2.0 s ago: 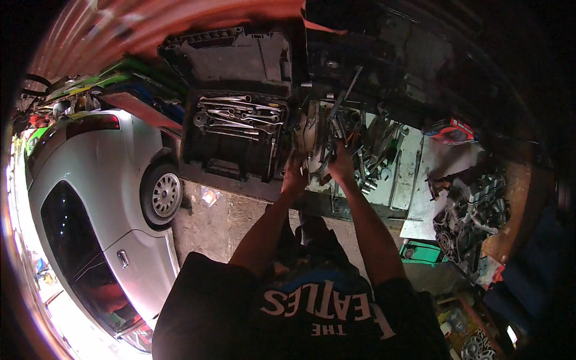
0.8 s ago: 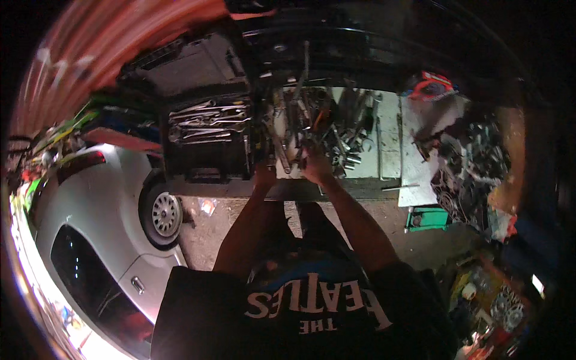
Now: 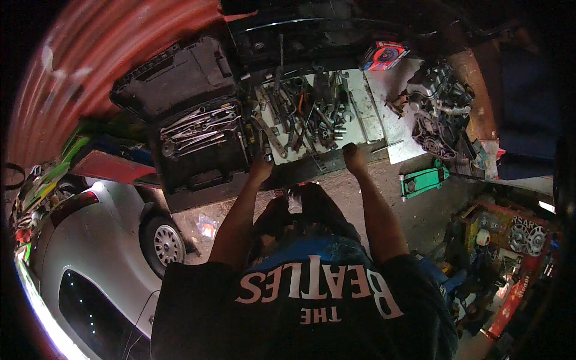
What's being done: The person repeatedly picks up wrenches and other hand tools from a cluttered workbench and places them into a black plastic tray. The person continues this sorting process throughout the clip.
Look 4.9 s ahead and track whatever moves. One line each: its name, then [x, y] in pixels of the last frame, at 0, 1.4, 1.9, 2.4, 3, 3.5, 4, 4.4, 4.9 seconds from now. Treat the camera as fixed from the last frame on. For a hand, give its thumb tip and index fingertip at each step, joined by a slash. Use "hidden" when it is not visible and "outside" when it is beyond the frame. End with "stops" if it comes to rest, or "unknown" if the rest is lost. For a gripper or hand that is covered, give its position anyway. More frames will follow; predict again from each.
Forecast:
left hand: [271, 162]/[262, 153] [290, 153]/[273, 148] [275, 167]/[259, 165] [281, 159]/[266, 155] [285, 163]/[275, 157] [295, 117]/[288, 107] [299, 108]/[306, 95] [295, 115]/[299, 105] [302, 115]/[298, 100]
right hand: [346, 147]/[346, 149] [340, 112]/[339, 107] [310, 104]/[316, 97] [334, 104]/[338, 96] [300, 109]/[299, 103] [312, 104]/[308, 93] [313, 99]/[312, 94] [308, 92]/[320, 84] [324, 77]/[328, 78]

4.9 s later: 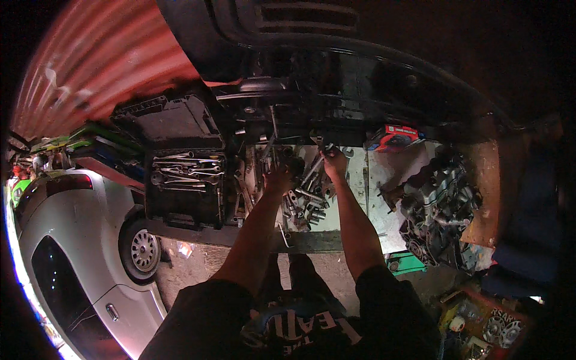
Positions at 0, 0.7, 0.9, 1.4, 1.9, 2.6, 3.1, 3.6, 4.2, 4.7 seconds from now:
long chrome L-shaped socket wrench: [313, 168] [331, 169] [332, 170] [303, 194] [266, 195] [180, 189] [176, 192] [187, 187] [183, 187] [183, 187]
left hand: [289, 184]/[290, 167] [290, 180]/[294, 163] [305, 169]/[302, 155] [283, 178]/[282, 173] [247, 184]/[244, 177] [180, 180]/[181, 178] [172, 188]/[172, 185] [174, 178]/[173, 174] [169, 173]/[166, 171] [164, 171]/[163, 163]
right hand: [322, 150]/[327, 152] [357, 172]/[358, 166] [358, 173]/[357, 170] [334, 196]/[331, 192] [292, 193]/[304, 190] [199, 190]/[215, 189] [203, 194]/[210, 188] [219, 182]/[221, 177] [214, 176]/[217, 169] [216, 179]/[217, 173]

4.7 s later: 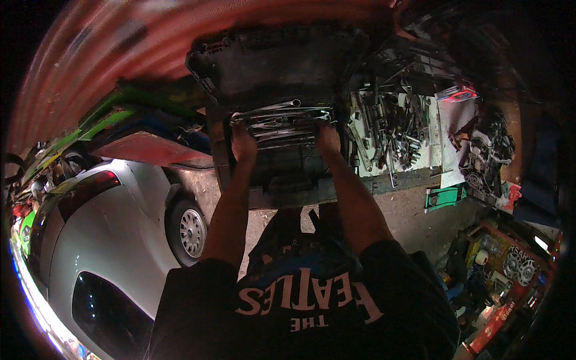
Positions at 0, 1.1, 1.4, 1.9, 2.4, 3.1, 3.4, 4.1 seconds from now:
left hand: [247, 130]/[243, 120] [272, 140]/[268, 138] [314, 139]/[311, 130] [333, 137]/[328, 131] [364, 157]/[359, 147] [373, 173]/[369, 158] [367, 168]/[363, 160] [365, 170]/[359, 165]
right hand: [318, 130]/[316, 123] [393, 170]/[394, 168] [407, 187]/[406, 188] [407, 165]/[406, 163] [405, 165]/[403, 164] [401, 167]/[400, 161] [398, 163]/[398, 156] [411, 160]/[409, 161]

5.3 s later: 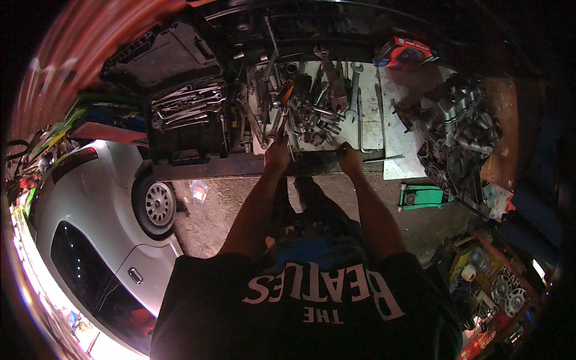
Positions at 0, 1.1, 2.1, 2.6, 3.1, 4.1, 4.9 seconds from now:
short chrome extension bar: hidden hidden hidden [315, 133] [315, 131] [324, 140] [331, 142]
left hand: [285, 150]/[287, 137] [291, 153]/[288, 154] [299, 135]/[295, 129] [267, 136]/[263, 133] [288, 130]/[285, 124] [263, 131]/[254, 127] [256, 106]/[247, 101]
right hand: [339, 152]/[341, 148] [340, 150]/[342, 150] [318, 141]/[317, 134] [327, 143]/[326, 137] [322, 142]/[321, 139] [326, 148]/[325, 145] [334, 155]/[334, 152]

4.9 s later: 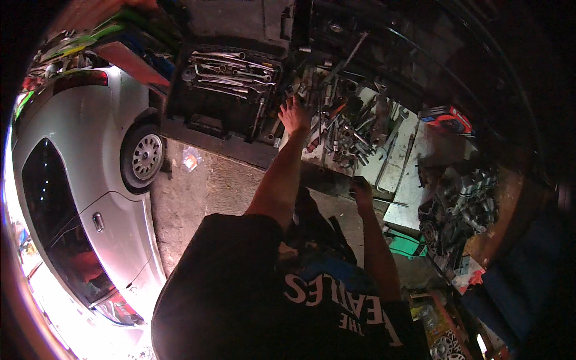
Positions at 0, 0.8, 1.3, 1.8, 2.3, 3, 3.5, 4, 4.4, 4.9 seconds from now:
short chrome extension bar: [354, 169] [353, 172] hidden hidden hidden [348, 166] [343, 161] [339, 152] [310, 137] [247, 114]
left hand: [300, 105]/[294, 96] [285, 109]/[282, 112] [312, 117]/[308, 113] [280, 124]/[275, 118] [279, 124]/[274, 120] [287, 127]/[283, 120] [297, 141]/[292, 138] [271, 147]/[270, 142] [294, 131]/[295, 121] [238, 104]/[238, 101]
right hand: [352, 182]/[352, 179] [350, 186]/[350, 184] [351, 183]/[351, 181] [349, 181]/[348, 179] [346, 181]/[346, 180] [346, 180]/[345, 176] [342, 173]/[342, 171] [337, 161]/[336, 157] [319, 153]/[317, 149] [253, 120]/[258, 113]

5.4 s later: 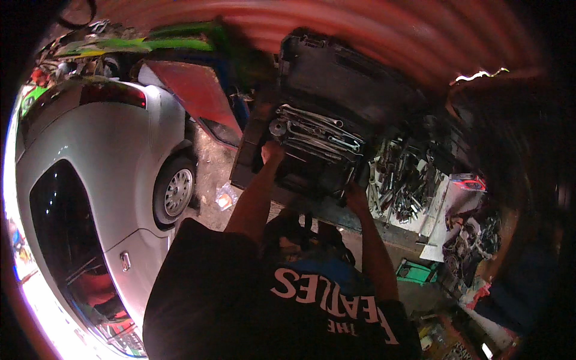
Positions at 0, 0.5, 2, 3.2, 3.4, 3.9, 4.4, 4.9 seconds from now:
left hand: [281, 147]/[276, 148] [283, 148]/[279, 147] [336, 175]/[332, 170] [376, 200]/[371, 197] [382, 201]/[379, 197] [378, 197]/[375, 190] [364, 195]/[362, 191] [379, 200]/[372, 200]
right hand: [344, 188]/[346, 184] [350, 192]/[352, 190] [358, 211]/[359, 211] [382, 227]/[383, 220] [379, 225]/[386, 216] [377, 221]/[383, 214] [382, 225]/[389, 212] [389, 223]/[391, 218]

